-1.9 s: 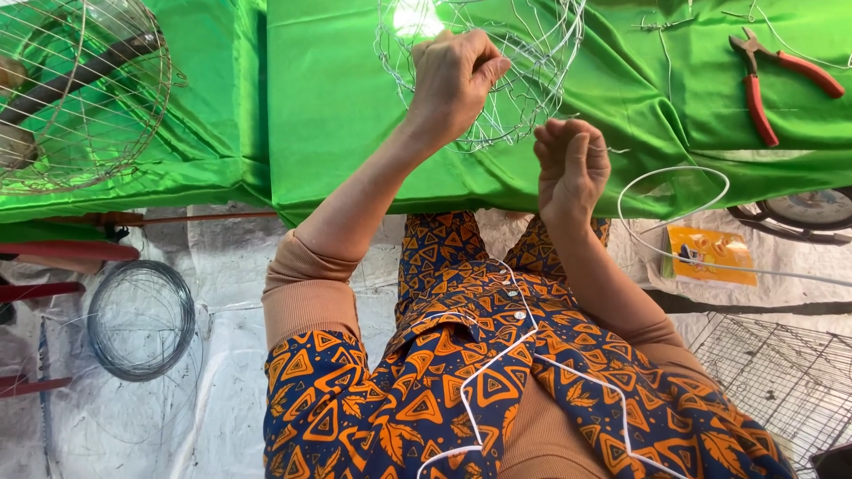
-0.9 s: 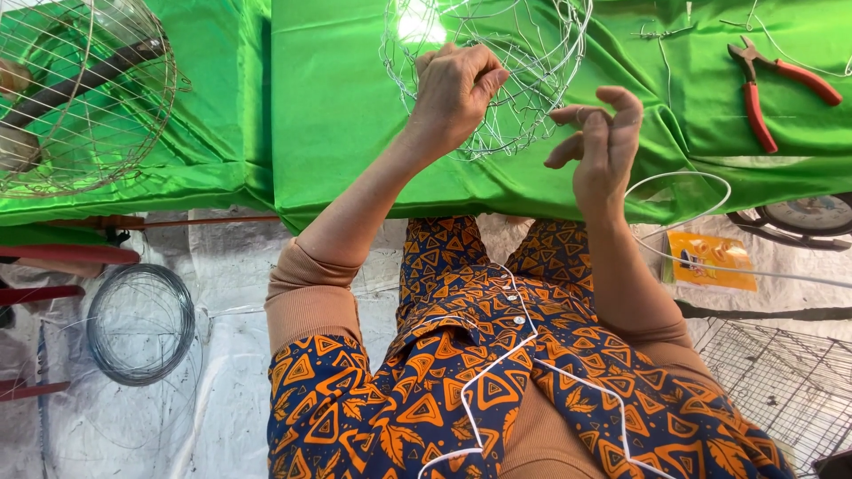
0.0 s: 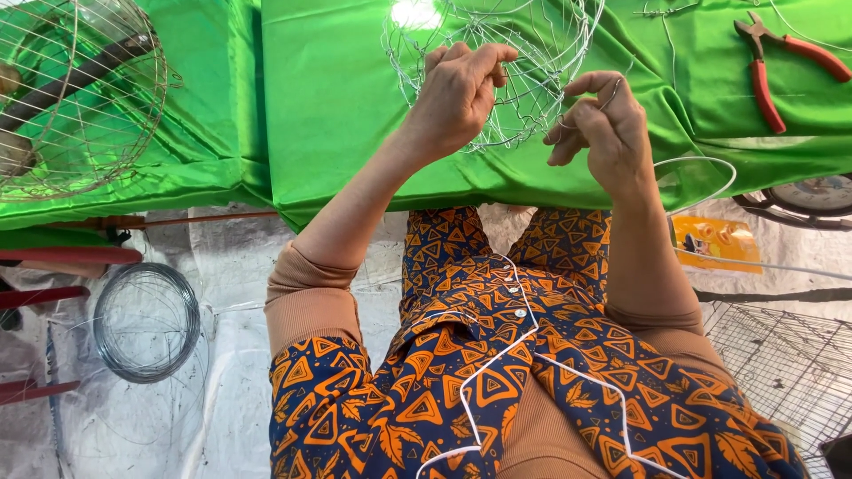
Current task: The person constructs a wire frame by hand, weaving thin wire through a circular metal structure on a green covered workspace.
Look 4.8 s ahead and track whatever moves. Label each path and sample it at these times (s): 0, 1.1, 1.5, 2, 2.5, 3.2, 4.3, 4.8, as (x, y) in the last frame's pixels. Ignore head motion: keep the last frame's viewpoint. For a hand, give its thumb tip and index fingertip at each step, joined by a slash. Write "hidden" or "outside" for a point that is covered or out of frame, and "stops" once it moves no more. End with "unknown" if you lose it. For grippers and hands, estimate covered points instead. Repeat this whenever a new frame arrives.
round silver wire basket frame: (493, 56) (496, 65) (498, 63) (502, 62) (514, 55) (513, 57) (503, 50) (504, 54)
thin wire strand: (599, 106) (556, 52) (555, 40) (578, 46) (539, 84) (531, 76) (574, 14) (577, 3)
left hand: (482, 82)/(512, 63) (523, 111)/(514, 91) (524, 117)/(517, 102) (512, 97)/(508, 79) (496, 86)/(510, 67) (506, 78)/(524, 50) (521, 78)/(517, 44) (540, 88)/(522, 25)
right hand: (585, 110)/(568, 96) outside/(567, 51) outside/(560, 22) (602, 26)/(583, 38) (544, 92)/(546, 85) (512, 94)/(518, 82) outside outside

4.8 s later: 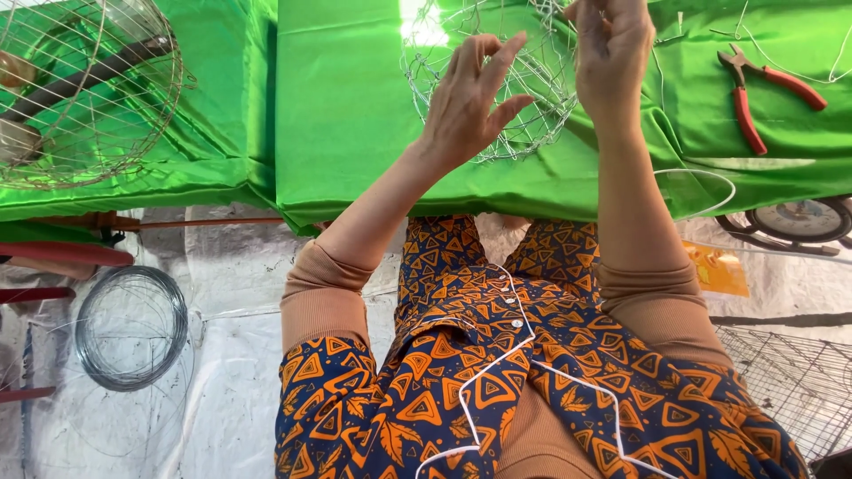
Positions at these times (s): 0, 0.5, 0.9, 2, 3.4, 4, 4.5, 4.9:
thin wire strand: (570, 20) (560, 32) (526, 66) (494, 44) hidden hidden hidden (516, 111)
left hand: (535, 96)/(520, 38) (516, 59)/(513, 37) (490, 87)/(498, 85) (475, 58)/(477, 46) (454, 58)/(471, 33) (478, 65)/(481, 47) (486, 61)/(484, 35) (465, 52)/(506, 27)
right hand: outside/(576, 9) (573, 49)/(586, 35) (529, 62)/(531, 70) (515, 54)/(507, 46) (490, 96)/(510, 84) (490, 97)/(504, 115) (506, 117)/(520, 132) (517, 114)/(520, 130)

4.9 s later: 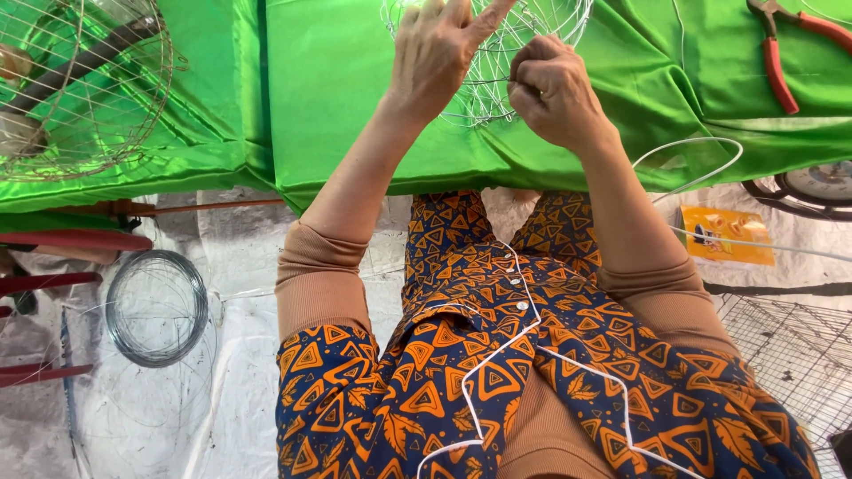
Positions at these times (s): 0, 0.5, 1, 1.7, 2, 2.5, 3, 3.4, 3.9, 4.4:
round silver wire basket frame: (490, 33) (490, 30) (493, 31) (492, 31) (505, 36) (507, 53) (517, 54) (521, 48) (505, 39) (496, 26)
thin wire strand: (519, 84) (506, 97) (533, 97) (596, 65) (578, 67) (512, 131) (437, 138) (422, 129) (428, 129) (417, 129)
left hand: (462, 19)/outside (493, 16)/outside (488, 50)/(492, 30) (497, 94)/(482, 48) (527, 59)/(495, 8) (545, 92)/(525, 55) (500, 91)/(482, 92) (478, 89)/(469, 89) (499, 114)/(488, 70) (478, 97)/(475, 83)
right hand: (519, 87)/(523, 104) (509, 100)/(513, 107) (534, 104)/(542, 117) (633, 44)/(641, 77) (608, 61)/(604, 81) (562, 118)/(542, 142) (529, 92)/(546, 86) (533, 86)/(545, 83) (533, 89)/(543, 92) (543, 84)/(555, 92)

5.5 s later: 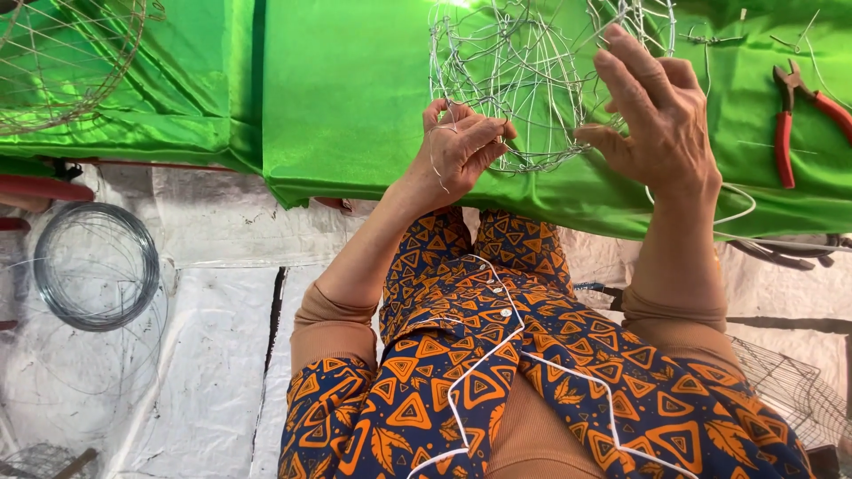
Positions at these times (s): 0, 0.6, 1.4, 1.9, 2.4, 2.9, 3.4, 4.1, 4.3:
thin wire strand: (434, 154) (430, 150) (433, 151) (438, 149) (437, 151) (467, 153) (497, 156) (531, 155) (536, 151)
left hand: (504, 147)/(513, 138) (498, 149)/(510, 134) (504, 152)/(515, 137) (508, 151)/(518, 132) (506, 151)/(516, 135) (492, 147)/(485, 154) (495, 138)/(480, 159) (510, 147)/(503, 150) (511, 143)/(506, 143)
right hand: (578, 133)/(597, 52) (567, 145)/(615, 60) (564, 149)/(624, 64) (555, 121)/(601, 55) (574, 129)/(572, 119) (488, 144)/(498, 137) (570, 93)/(547, 127) (563, 111)/(542, 133) (675, 14)/(654, 79)

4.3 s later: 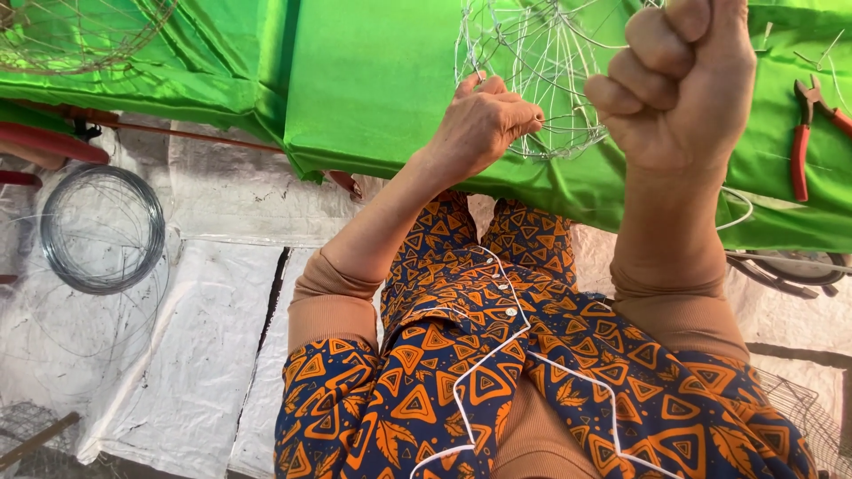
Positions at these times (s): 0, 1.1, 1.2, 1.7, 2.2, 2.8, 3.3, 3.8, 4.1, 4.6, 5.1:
round silver wire basket frame: (575, 59) (571, 59) (569, 59) (566, 61) (566, 63) (568, 48) (559, 57) (563, 65) (571, 66) (561, 72) (558, 77)
thin wire strand: (570, 113) (602, 84) (602, 84) (607, 70) (587, 74) (624, 58) outside hidden hidden hidden hidden
left hand: (536, 124)/(531, 124) (579, 100)/(565, 86) (576, 107)/(565, 96) (556, 76)/(581, 87) (562, 78)/(526, 125) (595, 96)/(562, 141) (614, 38)/(570, 83) (583, 37)/(566, 78) (580, 38)/(560, 83) (574, 42)/(552, 80) (585, 47)/(590, 68)
right hand: outside/(695, 46) (784, 44)/(702, 62) (775, 30)/(702, 48) outside/(709, 16) outside/(660, 20) outside outside (724, 17)/outside (719, 37)/(739, 10) (575, 66)/(615, 40) (612, 88)/(625, 106)

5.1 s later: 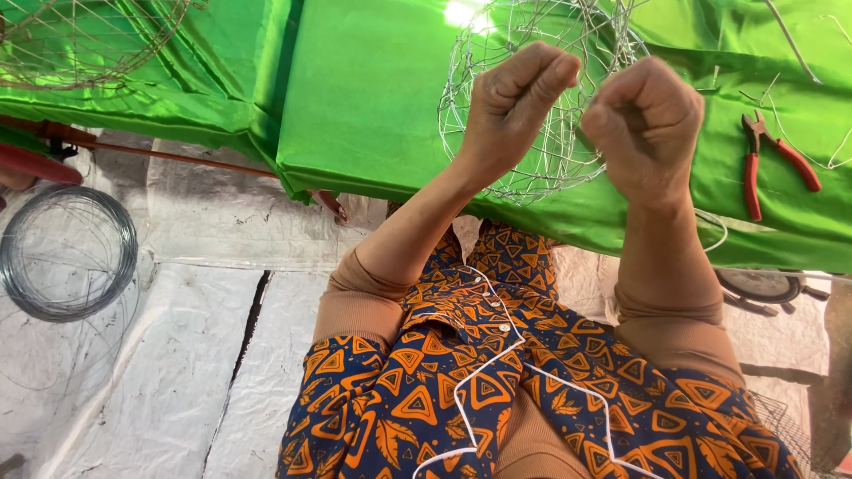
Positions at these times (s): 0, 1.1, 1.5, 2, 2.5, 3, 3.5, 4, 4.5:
round silver wire basket frame: (546, 96) (546, 106) (547, 113) (553, 105) (599, 114) (612, 80) (646, 92) (626, 84) (628, 81)
thin wire strand: hidden (605, 120) (645, 75) hidden hidden hidden (604, 83) (652, 67) (569, 83)
left hand: (569, 70)/(573, 89) (583, 113)/(590, 114) (601, 125)/(591, 125) (542, 58)/(538, 91) (528, 45)/(547, 72) (596, 42)/(599, 67) (645, 26)/(646, 54) (653, 74)/(676, 23) (603, 134)/(607, 59)
right hand: (592, 106)/(603, 123) (651, 155)/(641, 182) (697, 63)/(661, 107) (753, 7)/(693, 16) (563, 125)/(573, 154) (569, 105)/(589, 83) (572, 98)/(567, 97) (597, 104)/(600, 90) (548, 224)/(548, 218)

